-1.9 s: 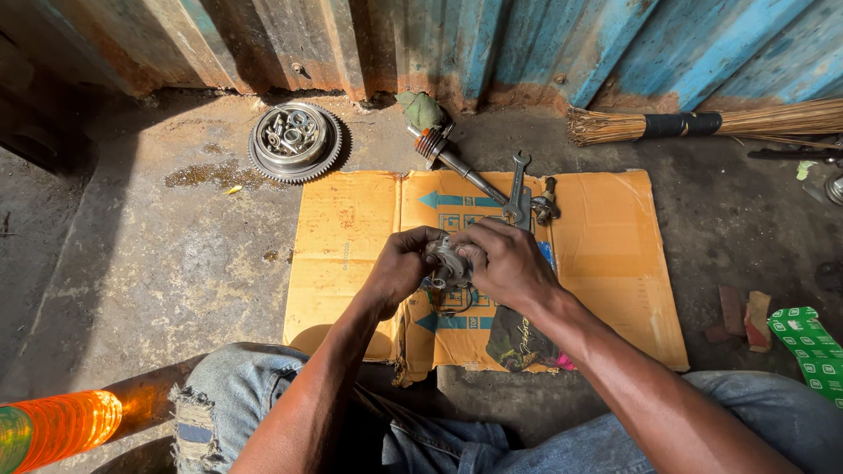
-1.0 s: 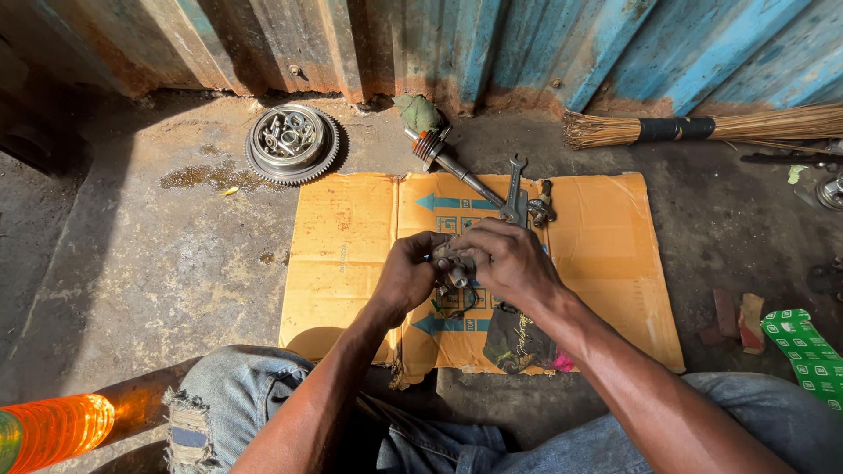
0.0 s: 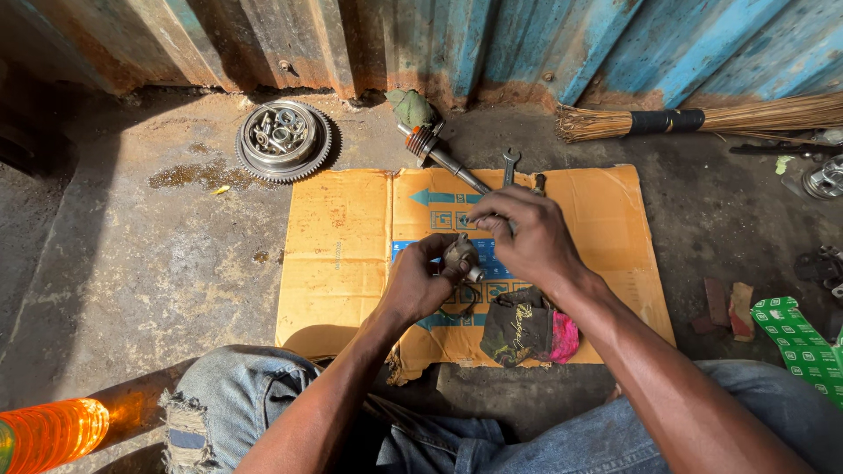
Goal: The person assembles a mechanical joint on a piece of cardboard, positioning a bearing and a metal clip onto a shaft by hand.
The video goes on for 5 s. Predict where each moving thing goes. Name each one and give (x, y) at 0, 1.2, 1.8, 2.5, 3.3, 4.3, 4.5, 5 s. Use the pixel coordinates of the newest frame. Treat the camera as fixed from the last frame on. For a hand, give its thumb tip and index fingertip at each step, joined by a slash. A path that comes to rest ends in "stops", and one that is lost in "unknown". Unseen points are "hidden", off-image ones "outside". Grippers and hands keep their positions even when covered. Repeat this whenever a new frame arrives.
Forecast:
left hand: (463, 266)/(460, 246) (472, 263)/(467, 250) (477, 269)/(470, 245) (472, 274)/(468, 254) (470, 278)/(463, 268) (471, 277)/(465, 252) (477, 275)/(468, 254) (476, 285)/(467, 265)
right hand: (493, 221)/(482, 215) (482, 221)/(477, 212) (455, 237)/(464, 235) (459, 235)/(472, 245) (470, 218)/(478, 228) (458, 230)/(460, 243) (453, 227)/(460, 243) (454, 229)/(458, 250)

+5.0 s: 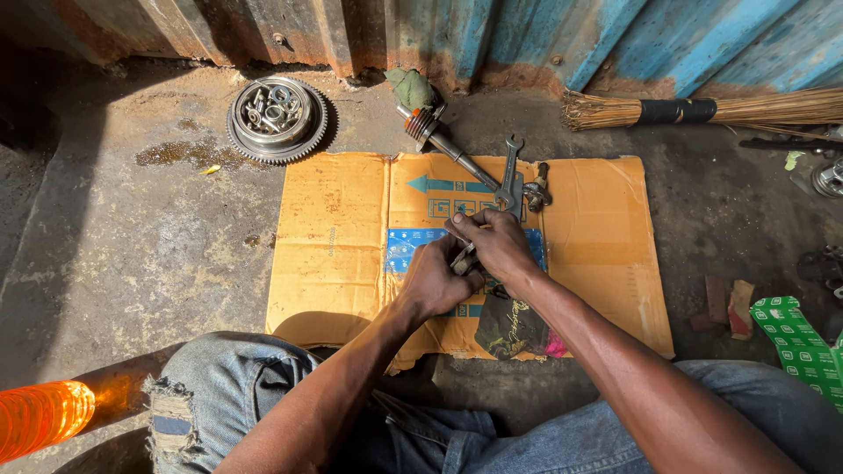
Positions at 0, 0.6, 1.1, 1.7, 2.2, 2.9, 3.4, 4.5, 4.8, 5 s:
grey metal joint assembly with short shaft: (464, 258) (461, 258) (461, 262) (459, 254) (460, 252) (457, 256) (459, 255) (456, 249) (453, 246) (447, 245)
left hand: (475, 275)/(467, 254) (473, 276)/(466, 257) (479, 273)/(472, 246) (472, 274)/(465, 254) (474, 275)/(469, 254) (476, 272)/(470, 253) (478, 272)/(467, 257) (475, 261)/(470, 249) (475, 257)/(468, 245) (471, 255)/(461, 249)
right hand: (455, 217)/(458, 238) (455, 216)/(460, 231) (456, 222)/(466, 233) (472, 213)/(466, 226) (480, 215)/(474, 225) (469, 222)/(464, 236) (476, 222)/(470, 234) (458, 219)/(472, 225) (458, 222)/(472, 225) (459, 229)/(472, 235)

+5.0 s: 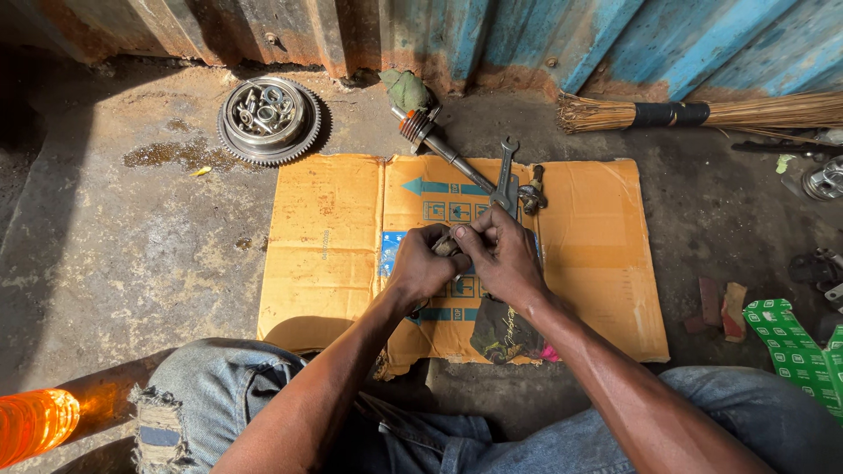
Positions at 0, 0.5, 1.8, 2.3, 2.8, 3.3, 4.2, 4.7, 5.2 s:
left hand: (470, 257)/(460, 251) (472, 273)/(464, 260) (470, 250)/(451, 258) (471, 262)/(457, 259) (476, 263)/(463, 261) (475, 268)/(460, 264) (475, 270)/(462, 271) (474, 264)/(462, 260) (477, 259)/(467, 256)
right hand: (459, 230)/(472, 236) (464, 229)/(481, 234) (470, 246)/(486, 254) (462, 211)/(477, 215) (469, 214)/(485, 216) (485, 205)/(496, 214) (486, 222)/(496, 230) (481, 224)/(490, 231) (468, 229)/(481, 229)

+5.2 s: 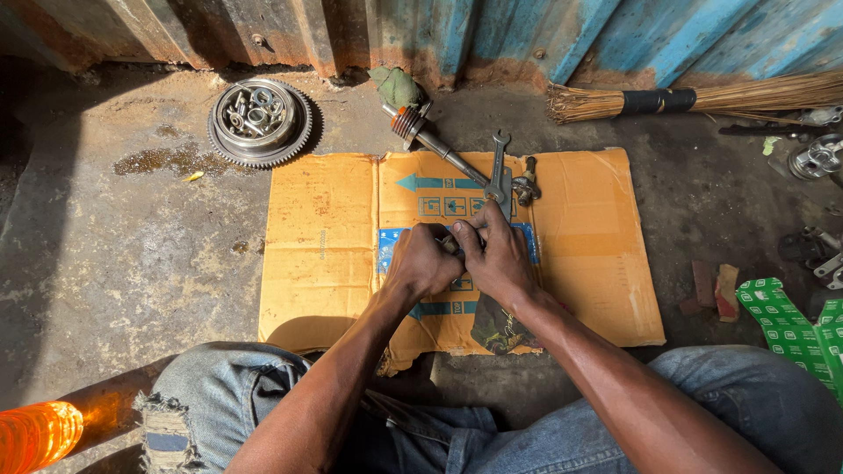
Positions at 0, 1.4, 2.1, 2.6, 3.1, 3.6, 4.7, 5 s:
thin metal wire clip: hidden hidden (450, 220) (453, 218) (472, 220) stops
right hand: (458, 224)/(472, 224) (460, 222)/(465, 222) (456, 223)/(461, 218) (459, 221)/(462, 217) (452, 219)/(460, 213) (446, 214)/(457, 208) (458, 214)/(463, 214) (449, 214)/(459, 215)

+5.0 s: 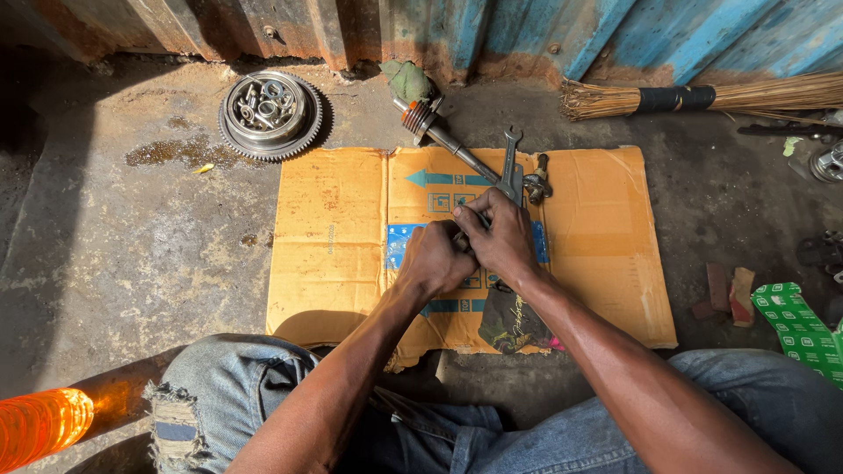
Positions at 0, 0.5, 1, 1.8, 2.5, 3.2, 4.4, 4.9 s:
grey metal joint assembly with short shaft: (461, 241) (461, 240) (458, 237) (457, 241) (452, 260) (436, 265) (442, 260) (443, 255)
left hand: (472, 251)/(462, 256) (471, 251)/(460, 254) (476, 254)/(460, 258) (470, 256)/(463, 249) (437, 201)/(474, 244) (435, 205)/(464, 230) (436, 206)/(454, 237) (434, 205)/(449, 238)
right hand: (457, 210)/(467, 211) (461, 209)/(473, 212) (464, 208)/(473, 215) (458, 207)/(471, 211) (481, 219)/(475, 208) (456, 259)/(440, 242) (480, 242)/(449, 239) (476, 234)/(450, 233)

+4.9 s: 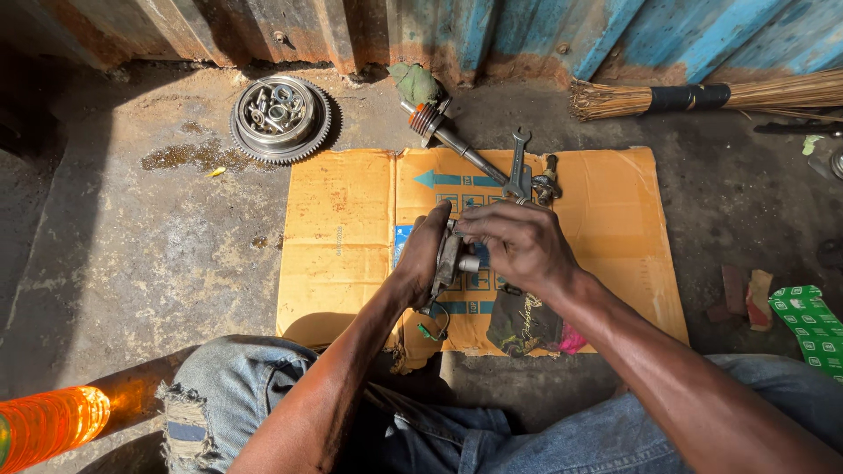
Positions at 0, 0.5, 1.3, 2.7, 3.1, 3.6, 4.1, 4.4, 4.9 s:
left hand: (440, 208)/(455, 242) (431, 201)/(447, 229) (442, 203)/(463, 219) (427, 202)/(449, 208) (416, 202)/(441, 206) (428, 202)/(450, 207) (433, 203)/(454, 217) stops
right hand: (482, 238)/(456, 238) (485, 235)/(459, 235) (466, 224)/(474, 238) (455, 221)/(466, 236) (446, 232)/(459, 246) (452, 224)/(464, 239) stops

